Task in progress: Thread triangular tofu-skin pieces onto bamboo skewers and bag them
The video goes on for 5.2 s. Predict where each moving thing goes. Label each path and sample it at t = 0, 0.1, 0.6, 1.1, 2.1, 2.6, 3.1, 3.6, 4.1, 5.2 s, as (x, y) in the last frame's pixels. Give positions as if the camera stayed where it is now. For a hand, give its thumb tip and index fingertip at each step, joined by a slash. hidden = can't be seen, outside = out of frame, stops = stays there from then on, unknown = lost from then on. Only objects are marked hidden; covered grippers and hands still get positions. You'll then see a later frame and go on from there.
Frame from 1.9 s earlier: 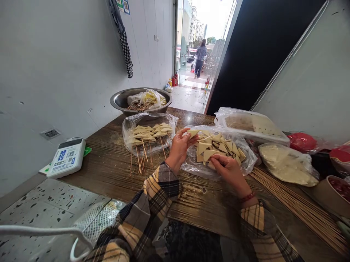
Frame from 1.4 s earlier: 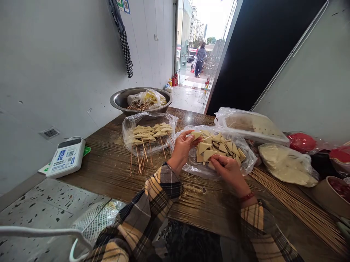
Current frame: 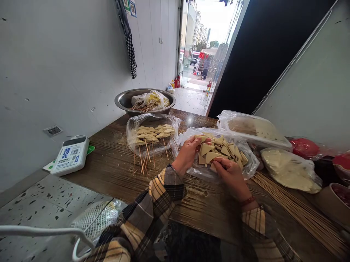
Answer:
bamboo skewer with tofu-skin triangles: (209, 154) (210, 154) (210, 153) (207, 152) (173, 139) (153, 139) (162, 134) (162, 134) (162, 134) hidden
triangular tofu-skin piece: (203, 139) (203, 139) (205, 141) (201, 140) (158, 131) (142, 134) hidden hidden hidden hidden
bamboo skewer: hidden hidden hidden hidden hidden hidden hidden hidden (266, 183) (241, 157)
right hand: (214, 162)/(211, 164) (214, 162)/(210, 164) (214, 161)/(212, 165) (212, 161)/(209, 164) (179, 143)/(179, 147) (159, 140)/(160, 146) (190, 141)/(187, 142) (259, 184)/(255, 184) (260, 182)/(259, 180) (247, 163)/(242, 161)

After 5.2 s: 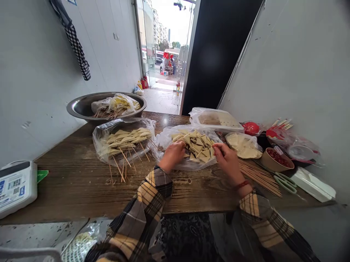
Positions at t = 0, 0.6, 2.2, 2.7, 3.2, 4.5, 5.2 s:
bamboo skewer: (211, 145) (197, 138) (192, 146) (194, 144) (192, 143) (186, 148) (187, 148)
triangular tofu-skin piece: hidden hidden (189, 143) (191, 143) (182, 137) (181, 141) (185, 141)
left hand: (184, 150)/(187, 150) (184, 155)/(184, 156) (194, 147)/(192, 140) (196, 145)/(194, 149) (181, 137)/(181, 135) (180, 139)/(182, 138) (185, 140)/(185, 138)
right hand: (215, 148)/(212, 148) (198, 142)/(197, 142) (193, 147)/(191, 152) (196, 144)/(194, 147) (194, 146)/(189, 144) (189, 154)/(182, 148) (190, 153)/(184, 149)

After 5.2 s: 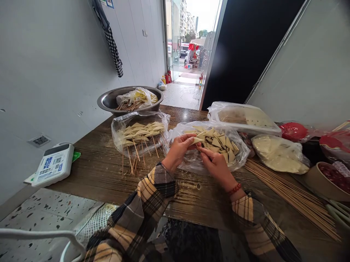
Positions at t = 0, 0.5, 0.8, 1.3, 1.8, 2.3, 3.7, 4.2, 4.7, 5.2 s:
bamboo skewer: (199, 147) (200, 146) (201, 147) (203, 146) (203, 147) (204, 146) (213, 136) stops
triangular tofu-skin piece: (197, 140) (197, 140) (200, 141) (201, 140) (203, 141) (205, 143) (213, 135) stops
left hand: (197, 139)/(197, 136) (195, 135)/(198, 133) (198, 137)/(203, 137) (200, 138)/(205, 139) (202, 139)/(207, 140) (203, 141)/(211, 142) (194, 142)/(197, 136) (199, 145)/(197, 137) (201, 147)/(204, 138) (192, 136)/(196, 138)
right hand: (202, 154)/(196, 148) (204, 153)/(197, 146) (202, 152)/(196, 148) (202, 152)/(198, 149) (203, 151)/(198, 150) (203, 150)/(199, 152) (215, 144)/(211, 141) stops

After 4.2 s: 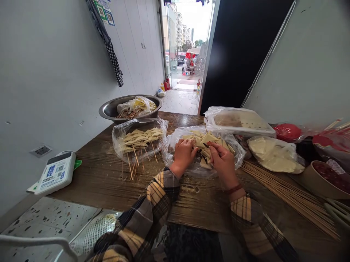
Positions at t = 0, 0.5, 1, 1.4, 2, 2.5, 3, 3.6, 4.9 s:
bamboo skewer: (208, 139) (207, 138) (208, 138) (209, 138) (208, 139) (207, 139) (200, 145) (199, 152) (197, 154)
triangular tofu-skin piece: (208, 138) (207, 139) (208, 139) (209, 138) (208, 139) (207, 139) (200, 145) (200, 154) (198, 156)
triangular tofu-skin piece: hidden hidden hidden (190, 146) (194, 147) (188, 141) (187, 137) (186, 139) (186, 140)
left hand: (197, 148)/(195, 141) (198, 150)/(201, 142) (190, 141)/(193, 142) (191, 146)/(194, 147) (197, 149)/(200, 150) (192, 141)/(192, 142) (188, 139)/(188, 135) (185, 138)/(186, 137) (185, 138)/(186, 138)
right hand: (210, 147)/(206, 144) (210, 148)/(205, 144) (210, 147)/(206, 145) (211, 147)/(207, 144) (211, 147)/(207, 144) (210, 148)/(205, 145) (205, 153)/(200, 151) (205, 161)/(201, 159) (204, 163)/(199, 161)

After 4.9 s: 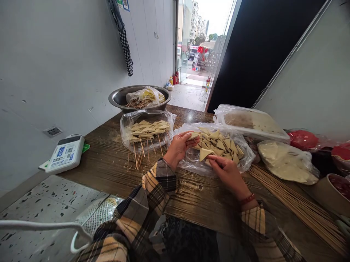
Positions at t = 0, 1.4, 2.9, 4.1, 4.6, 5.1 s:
bamboo skewer: (204, 151) (205, 151) (208, 151) (222, 143) stops
triangular tofu-skin piece: (205, 154) (205, 151) (207, 150) (223, 144) stops
triangular tofu-skin piece: (194, 135) (200, 136) (207, 142) (220, 135) stops
left hand: (193, 134)/(194, 134) (197, 134)/(201, 134) (207, 139)/(209, 141) (201, 136)/(203, 137) (207, 151)/(212, 147) (200, 149)/(202, 149)
right hand: (211, 161)/(205, 158) (210, 161)/(204, 157) (210, 159)/(206, 156) (224, 152)/(219, 151) stops

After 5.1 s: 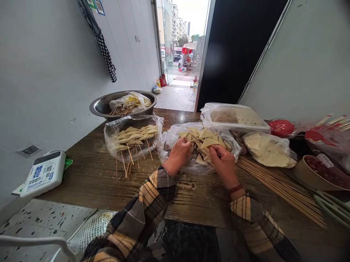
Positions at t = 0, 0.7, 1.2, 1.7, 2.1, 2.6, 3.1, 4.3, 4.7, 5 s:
bamboo skewer: (208, 140) (200, 147) (194, 153) stops
triangular tofu-skin piece: (208, 143) (201, 149) (195, 155) stops
triangular tofu-skin piece: (206, 135) (195, 140) (189, 149) stops
triangular tofu-skin piece: (191, 144) (181, 136) (177, 136) (177, 136) (178, 136) (181, 135) (183, 135) (185, 137) stops
left hand: (190, 150)/(192, 150) (181, 135)/(180, 134) (174, 135)/(175, 132) (175, 135)/(176, 132) (175, 134)/(176, 130) (178, 134)/(179, 130) (179, 133)/(180, 130) (184, 135)/(188, 138) (185, 135)/(190, 138) (187, 136)/(193, 138)
right hand: (211, 149)/(207, 150) (203, 154)/(200, 156) (199, 160)/(196, 162) stops

